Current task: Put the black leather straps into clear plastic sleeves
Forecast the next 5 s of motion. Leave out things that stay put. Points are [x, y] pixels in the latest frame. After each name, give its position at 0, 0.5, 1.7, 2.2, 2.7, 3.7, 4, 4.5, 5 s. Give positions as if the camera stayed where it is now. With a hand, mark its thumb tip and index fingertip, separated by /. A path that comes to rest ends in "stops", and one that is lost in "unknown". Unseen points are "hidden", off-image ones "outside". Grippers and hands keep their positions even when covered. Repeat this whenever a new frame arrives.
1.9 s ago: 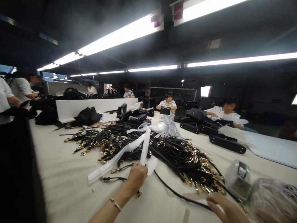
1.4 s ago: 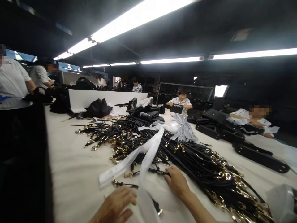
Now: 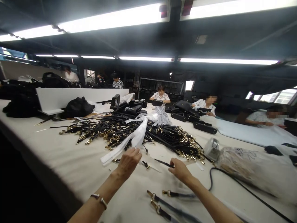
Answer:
black leather strap with gold clasps: [212, 177] [245, 191] [267, 217] [219, 163] [238, 194] outside outside [208, 221] [204, 210]
long clear plastic sleeve: [138, 138] [154, 154] [162, 215] [111, 174] [102, 205] outside outside outside outside
clear plastic sleeve: hidden hidden hidden [158, 155] [142, 164] stops
left hand: [137, 155]/[140, 159] [169, 179]/[172, 174] [174, 221]/outside [94, 133]/[92, 136] [90, 154]/[80, 159] outside outside outside outside
right hand: [170, 170]/[170, 168] [197, 181]/[193, 182] [184, 220]/[177, 203] [174, 132]/[174, 135] [192, 153]/[186, 145] outside outside outside outside

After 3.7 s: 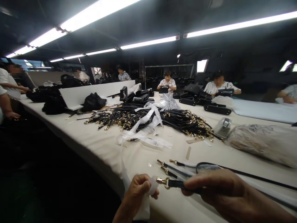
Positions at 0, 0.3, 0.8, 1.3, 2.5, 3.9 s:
black leather strap with gold clasps: [204, 167] [200, 167] [198, 166] [196, 163] [203, 170] [229, 195]
long clear plastic sleeve: [137, 201] [137, 206] [136, 215] [126, 191] [132, 189] [203, 186]
left hand: [150, 182]/[151, 190] [148, 187]/[154, 198] [155, 193]/[161, 199] [170, 190]/[173, 189] [174, 185]/[175, 188] [198, 187]/[198, 184]
right hand: [200, 194]/[184, 189] [194, 199]/[181, 195] [195, 210]/[175, 195] [183, 192]/[172, 181] [208, 194]/[205, 199] [240, 212]/[233, 211]

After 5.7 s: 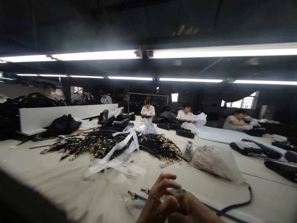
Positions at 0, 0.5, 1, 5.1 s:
black leather strap with gold clasps: [218, 212] [167, 217] [115, 221] hidden
long clear plastic sleeve: [174, 195] [147, 209] outside hidden

